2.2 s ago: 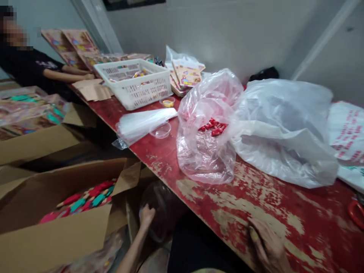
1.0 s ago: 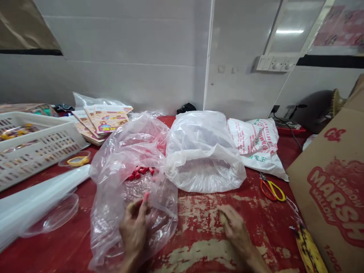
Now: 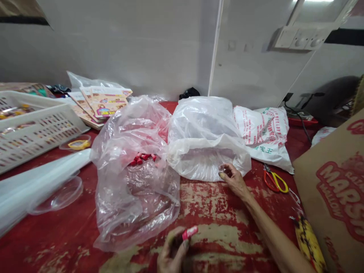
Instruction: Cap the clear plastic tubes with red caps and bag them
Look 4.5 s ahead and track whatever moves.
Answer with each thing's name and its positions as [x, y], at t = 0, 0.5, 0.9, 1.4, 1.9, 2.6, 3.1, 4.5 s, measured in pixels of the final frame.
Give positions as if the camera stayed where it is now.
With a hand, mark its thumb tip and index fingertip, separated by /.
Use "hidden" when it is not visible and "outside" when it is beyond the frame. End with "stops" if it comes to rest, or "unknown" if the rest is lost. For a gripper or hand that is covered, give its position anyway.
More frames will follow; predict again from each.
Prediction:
pink lipstick-shaped insert with red cap: [186, 213] [208, 230] [218, 242] [217, 247] [213, 253] [232, 204] [227, 200] [233, 205]
clear plastic tube: [223, 171] [223, 230] [230, 247] [229, 251] [222, 258] hidden hidden [243, 216]
right hand: [221, 172]/[220, 168] [227, 236]/[219, 219] [222, 251]/[217, 240] [220, 254]/[216, 242] [218, 255]/[210, 251] [236, 214]/[234, 203] [231, 190]/[227, 185] [222, 238]/[212, 224]

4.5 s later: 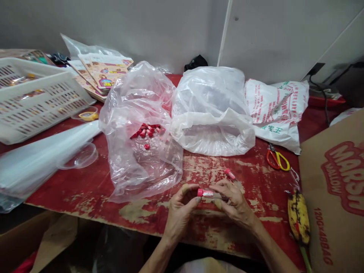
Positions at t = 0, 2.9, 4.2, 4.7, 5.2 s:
pink lipstick-shaped insert with red cap: [205, 193] [214, 177] stops
pink lipstick-shaped insert with red cap: hidden hidden [159, 161] [162, 173] [199, 187]
clear plastic tube: [218, 196] hidden [223, 183] [223, 183] hidden
left hand: [199, 196]/[197, 188] [140, 144]/[145, 142] [158, 162]/[157, 161] [158, 176]/[155, 172] [194, 190]/[192, 182]
right hand: [216, 198]/[208, 188] [221, 182]/[217, 176] [234, 130]/[232, 132] unknown

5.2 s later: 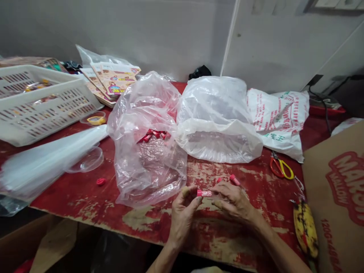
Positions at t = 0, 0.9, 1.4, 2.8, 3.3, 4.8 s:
pink lipstick-shaped insert with red cap: [204, 193] [209, 190] [212, 189] stops
pink lipstick-shaped insert with red cap: hidden hidden hidden [203, 194] [206, 199] [211, 203]
clear plastic tube: hidden hidden hidden [217, 197] [226, 200] [220, 210]
left hand: [201, 197]/[197, 189] [165, 161]/[170, 158] [151, 137]/[153, 136] [200, 197]/[198, 189] [202, 203]/[198, 194] [167, 166]/[171, 164]
right hand: [215, 199]/[209, 192] [213, 194]/[210, 189] [224, 177]/[219, 174] [215, 200]/[213, 195] [229, 197]/[223, 187] [220, 213]/[219, 204]

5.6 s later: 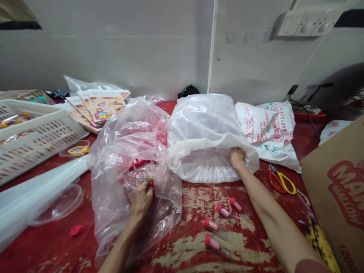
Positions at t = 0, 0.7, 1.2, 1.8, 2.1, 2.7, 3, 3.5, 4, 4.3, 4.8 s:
pink lipstick-shaped insert with red cap: [212, 243] [212, 243] [212, 243] [212, 243] [212, 243] [212, 243] [212, 243] [214, 239] [215, 236] [216, 242] [216, 242]
pink lipstick-shaped insert with red cap: hidden [170, 212] [210, 231] [218, 245] [222, 251] [228, 259] [230, 256] [257, 247] [251, 244] [252, 244] [257, 246]
clear plastic tube: [224, 252] [224, 252] [224, 252] [224, 252] [224, 252] [224, 252] [224, 252] [224, 252] [226, 237] stops
clear plastic tube: hidden [219, 197] [238, 231] [235, 252] [238, 258] [237, 270] [244, 266] [269, 253] [268, 248] [267, 245] [266, 240]
left hand: [152, 184]/[155, 182] [167, 218]/[166, 207] [204, 235]/[200, 222] [215, 251]/[209, 238] [216, 251]/[217, 241] [221, 256]/[225, 249] [225, 255]/[224, 249] [213, 255]/[218, 244] [213, 241]/[215, 231] [208, 242]/[212, 233] [207, 241]/[210, 231]
right hand: [228, 154]/[231, 151] [219, 197]/[215, 184] [236, 238]/[232, 218] [231, 257]/[223, 243] [229, 259]/[224, 248] [231, 264]/[225, 257] [237, 271]/[235, 258] [263, 256]/[262, 243] [257, 253]/[253, 239] [256, 250]/[255, 235] [265, 252]/[266, 230]

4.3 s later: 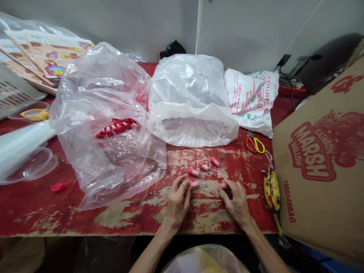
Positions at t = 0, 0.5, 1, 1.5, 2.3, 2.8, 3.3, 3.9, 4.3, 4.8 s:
clear plastic tube: [233, 183] [233, 180] [229, 186] [227, 189] [227, 182] [225, 193] [221, 192] [221, 191] [229, 180] hidden
left hand: [188, 186]/[191, 180] [187, 185]/[189, 179] [186, 185]/[189, 180] [186, 185]/[189, 181] [180, 185]/[182, 181] [182, 190]/[184, 186] stops
right hand: [225, 189]/[226, 179] [231, 187]/[234, 174] [224, 190]/[223, 180] [220, 190]/[221, 183] [228, 184]/[228, 177] [221, 193]/[219, 184] [220, 192]/[218, 183] [219, 191]/[218, 183] [225, 184]/[228, 176] [221, 193]/[219, 186]

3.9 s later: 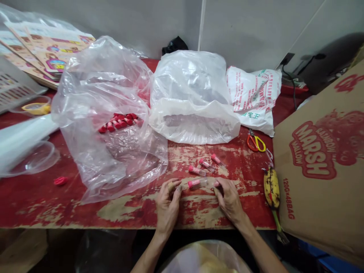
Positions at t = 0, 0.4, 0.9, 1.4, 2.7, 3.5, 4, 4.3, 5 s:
pink lipstick-shaped insert with red cap: [194, 184] [194, 184] [194, 184] [194, 184] [194, 184] [175, 195] [176, 196] [178, 197] [179, 198]
clear plastic tube: [204, 182] [204, 182] [204, 182] [204, 182] [204, 182] [174, 185] stops
clear plastic tube: [221, 189] [229, 177] hidden hidden hidden hidden hidden hidden [227, 179]
left hand: [179, 188]/[181, 184] [179, 187]/[181, 183] [181, 188]/[182, 185] [181, 191]/[183, 186] [182, 184]/[183, 178] [175, 187]/[172, 175] [176, 187]/[174, 175] stops
right hand: [219, 189]/[218, 181] [225, 181]/[228, 174] [220, 190]/[219, 183] [219, 189]/[216, 180] [198, 190]/[195, 180] [214, 186]/[213, 182] [213, 185]/[214, 180] [214, 184]/[214, 179] [231, 173]/[222, 176]

